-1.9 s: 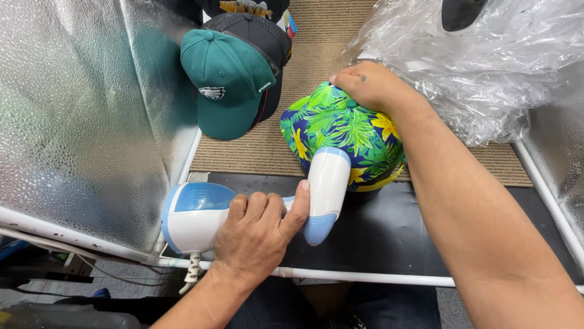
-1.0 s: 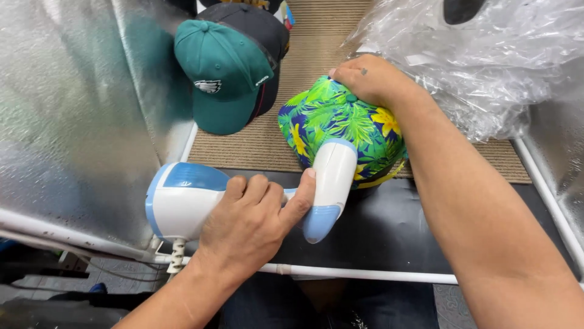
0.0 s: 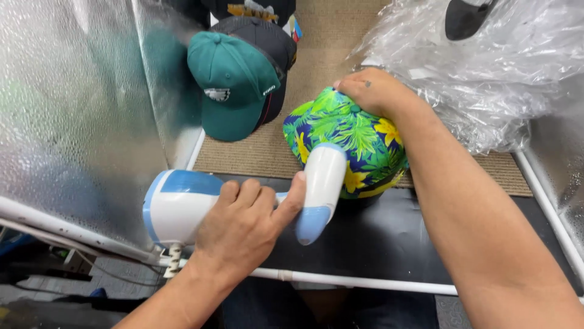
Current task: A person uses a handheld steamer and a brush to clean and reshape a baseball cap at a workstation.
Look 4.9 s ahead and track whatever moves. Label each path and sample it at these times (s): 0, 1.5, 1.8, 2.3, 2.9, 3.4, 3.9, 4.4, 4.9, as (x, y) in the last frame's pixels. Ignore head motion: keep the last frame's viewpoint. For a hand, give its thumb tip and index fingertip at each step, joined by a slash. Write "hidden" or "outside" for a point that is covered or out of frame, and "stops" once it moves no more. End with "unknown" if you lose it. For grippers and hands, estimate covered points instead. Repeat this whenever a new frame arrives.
white and blue handheld steamer: (237, 204) (218, 149) (256, 135) (282, 134) (214, 139) (259, 137) (203, 154) (224, 142) (283, 130)
green tropical floral baseball cap: (346, 143) (357, 144) (362, 144) (359, 148) (356, 145) (359, 146) (353, 145) (356, 144) (359, 147)
left hand: (270, 202)/(300, 177) (269, 168)/(270, 128) (306, 136)/(312, 117) (339, 143)/(340, 130) (266, 142)/(258, 124) (308, 135)/(310, 124) (239, 148)/(247, 118) (272, 146)/(266, 106) (338, 134)/(345, 130)
right hand: (337, 83)/(335, 89) (340, 88)/(331, 89) (341, 85)/(331, 91) (341, 75)/(336, 90) (341, 73)/(336, 89) (339, 77)/(334, 94) (337, 78)/(336, 90) (334, 78)/(335, 94) (348, 73)/(336, 90)

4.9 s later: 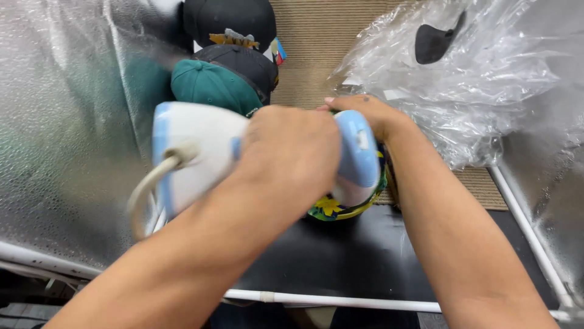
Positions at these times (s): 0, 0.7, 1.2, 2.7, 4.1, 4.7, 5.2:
white and blue handheld steamer: (260, 155) (265, 144) (302, 134) (302, 270) (330, 271) (258, 202) (179, 139)
green tropical floral baseball cap: (339, 168) (336, 168) hidden (332, 159) (327, 165) stops
left hand: (312, 159)/(320, 155) (324, 146)/(323, 147) (336, 159)/(341, 147) (295, 220)/(304, 242) (300, 228)/(330, 259) (240, 161)/(254, 181) (197, 124)/(147, 130)
right hand: (326, 98)/(316, 113) (329, 124)/(326, 121) (346, 147)/(339, 128) (326, 109)/(325, 110) (319, 116)/(321, 122) (314, 116)/(317, 117) (318, 117)/(320, 122)

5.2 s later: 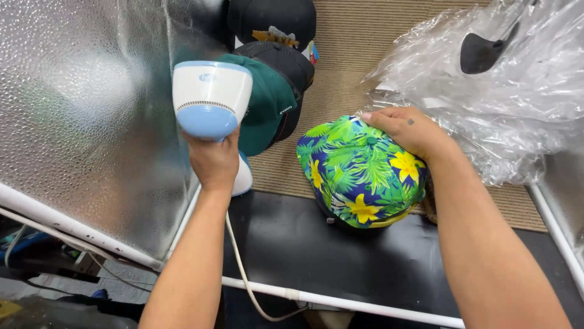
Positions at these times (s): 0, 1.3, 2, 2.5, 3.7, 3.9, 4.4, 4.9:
green tropical floral baseball cap: (363, 172) (364, 168) (366, 167) (362, 166) (353, 163) (368, 166) (372, 166) (374, 165)
wooden bristle brush: (430, 206) (430, 206) (454, 131) (417, 122) (362, 134) (350, 159) (338, 219) (351, 204)
left hand: (237, 119)/(189, 122) (333, 193)/(308, 175) (333, 205)/(310, 178) (334, 203)/(311, 177) (335, 108)/(346, 107) (373, 128)/(383, 118) (376, 125)/(384, 118) (372, 120)/(382, 120)
right hand: (361, 121)/(360, 127) (439, 202)/(465, 159) (453, 148)/(456, 117) (421, 134)/(419, 116) (361, 158)/(357, 132) (357, 184)/(344, 158) (345, 233)/(327, 220) (358, 228)/(353, 213)

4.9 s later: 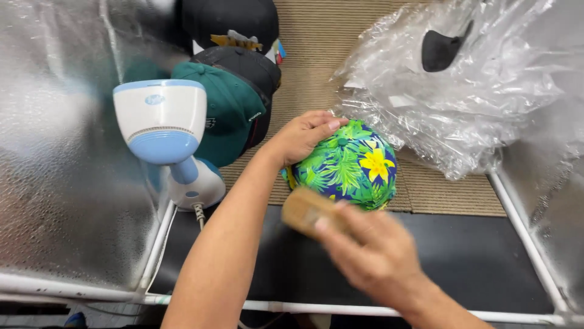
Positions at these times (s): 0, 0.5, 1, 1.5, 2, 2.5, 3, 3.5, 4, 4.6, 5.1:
green tropical floral baseball cap: (342, 167) (341, 169) (335, 174) (339, 169) (342, 169) (338, 169) (337, 171) (338, 177) (339, 185) (337, 185) (332, 186)
wooden bristle brush: (319, 218) (320, 252) (367, 142) (335, 176) (401, 132) (392, 122) (362, 164) (401, 183) (397, 138) (397, 222) (369, 147)
left hand: (336, 124)/(346, 122) (335, 123)/(326, 118) (325, 120)/(327, 119) (323, 119)/(326, 117) (325, 118)/(330, 116) (322, 118)/(327, 116) (323, 121)/(327, 117) (327, 135)/(314, 129) (308, 145)/(304, 134) (302, 146)/(305, 133) (299, 148)/(297, 137)
right hand: (328, 240)/(322, 227) (324, 263)/(311, 253) (367, 164)/(372, 142) (341, 203)/(337, 177) (400, 142)/(404, 126) (390, 142)/(398, 123) (374, 195)/(378, 171) (411, 178)/(406, 173) (390, 150)/(402, 134) (401, 232)/(411, 204) (375, 171)/(371, 146)

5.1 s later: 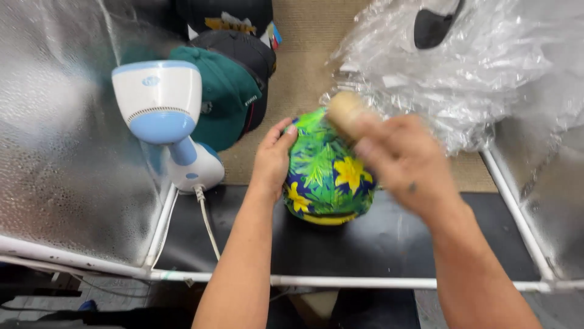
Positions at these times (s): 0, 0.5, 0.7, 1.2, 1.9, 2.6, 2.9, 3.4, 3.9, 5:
wooden bristle brush: (357, 123) (379, 132) (392, 183) (382, 234) (398, 184) (392, 119) (306, 213) (353, 216) (305, 183) (368, 177)
left hand: (294, 130)/(293, 120) (293, 127)/(293, 121) (293, 131)/(296, 123) (287, 147)/(279, 130) (271, 200)/(259, 192) (305, 219)/(305, 210) (318, 227)/(318, 205) (293, 216)/(307, 206) (321, 234)/(321, 216) (311, 224)/(309, 209)
right hand: (364, 148)/(361, 125) (395, 137)/(397, 113) (395, 189)/(399, 170) (399, 244)/(396, 222) (416, 190)/(414, 178) (391, 123)/(397, 111) (312, 230)/(304, 216) (363, 238)/(355, 216) (320, 191)/(299, 188) (370, 193)/(385, 174)

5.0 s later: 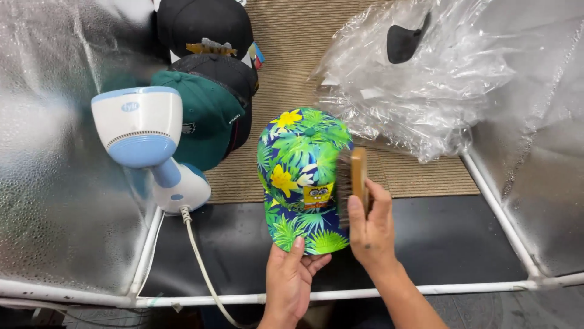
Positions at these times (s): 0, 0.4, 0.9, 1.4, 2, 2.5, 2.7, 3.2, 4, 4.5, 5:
wooden bristle brush: (352, 187) (340, 142) (366, 171) (351, 122) (369, 129) (322, 157) (263, 132) (250, 163) (280, 107) (331, 126) hidden
left hand: (299, 238)/(297, 223) (297, 244)/(294, 229) (295, 240)/(292, 227) (294, 242)/(289, 228) (296, 251)/(301, 274) (319, 182)/(316, 158) (272, 141)/(264, 137) (243, 163)/(245, 163) (280, 106)/(277, 108) (327, 131)/(326, 118) (275, 129)/(261, 134)
right hand: (354, 203)/(369, 183) (353, 143)/(355, 129) (372, 163)/(369, 163) (358, 120)/(357, 116) (376, 138)/(384, 126) (325, 178)/(340, 122) (322, 176)/(334, 139) (323, 172)/(333, 138) (324, 172)/(334, 138) (322, 175)/(335, 143) (326, 173)/(337, 142)

